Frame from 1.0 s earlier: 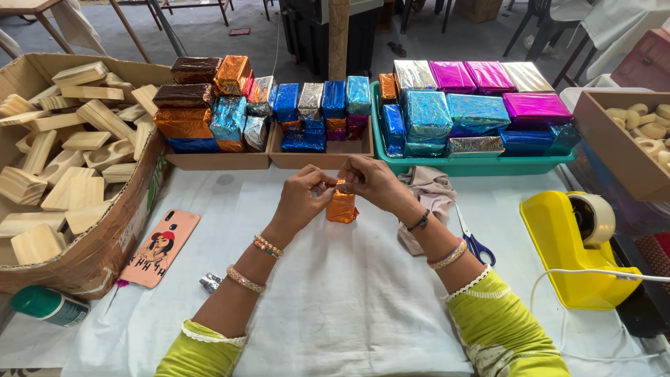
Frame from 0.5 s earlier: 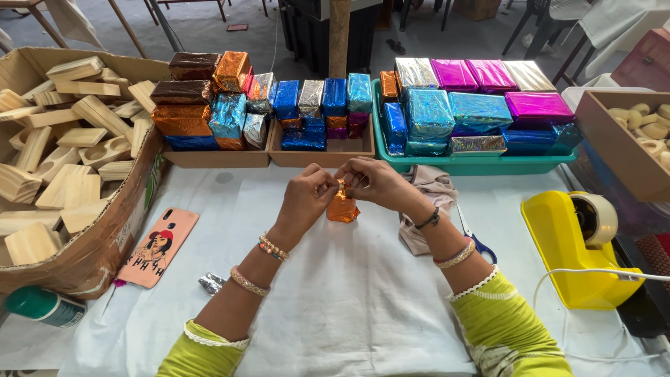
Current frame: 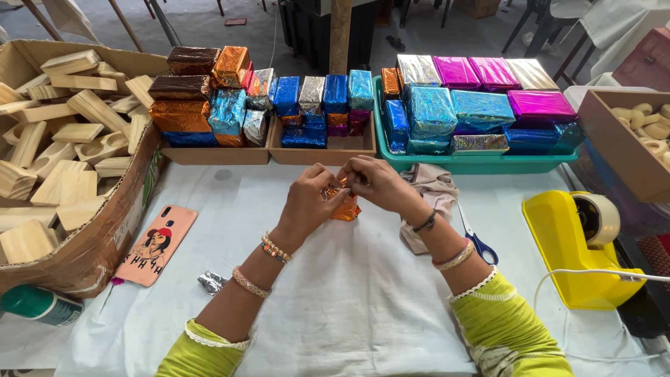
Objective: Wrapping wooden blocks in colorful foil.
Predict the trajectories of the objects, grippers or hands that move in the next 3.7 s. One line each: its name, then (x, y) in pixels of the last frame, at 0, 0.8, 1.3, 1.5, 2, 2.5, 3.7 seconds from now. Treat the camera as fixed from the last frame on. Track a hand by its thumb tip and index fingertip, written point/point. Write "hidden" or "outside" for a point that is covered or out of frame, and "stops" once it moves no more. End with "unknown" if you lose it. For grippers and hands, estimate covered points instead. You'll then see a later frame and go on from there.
left hand: (346, 192)/(336, 186) (340, 194)/(342, 185) (337, 188)/(343, 179) (337, 185)/(341, 177) (339, 194)/(339, 187) (338, 198)/(345, 182) (335, 198)/(349, 181)
right hand: (351, 182)/(345, 175) (349, 187)/(351, 182) (353, 185)/(352, 176) (350, 188)/(355, 178) (352, 193)/(349, 187) (363, 219)/(351, 194) (522, 347)/(507, 328)

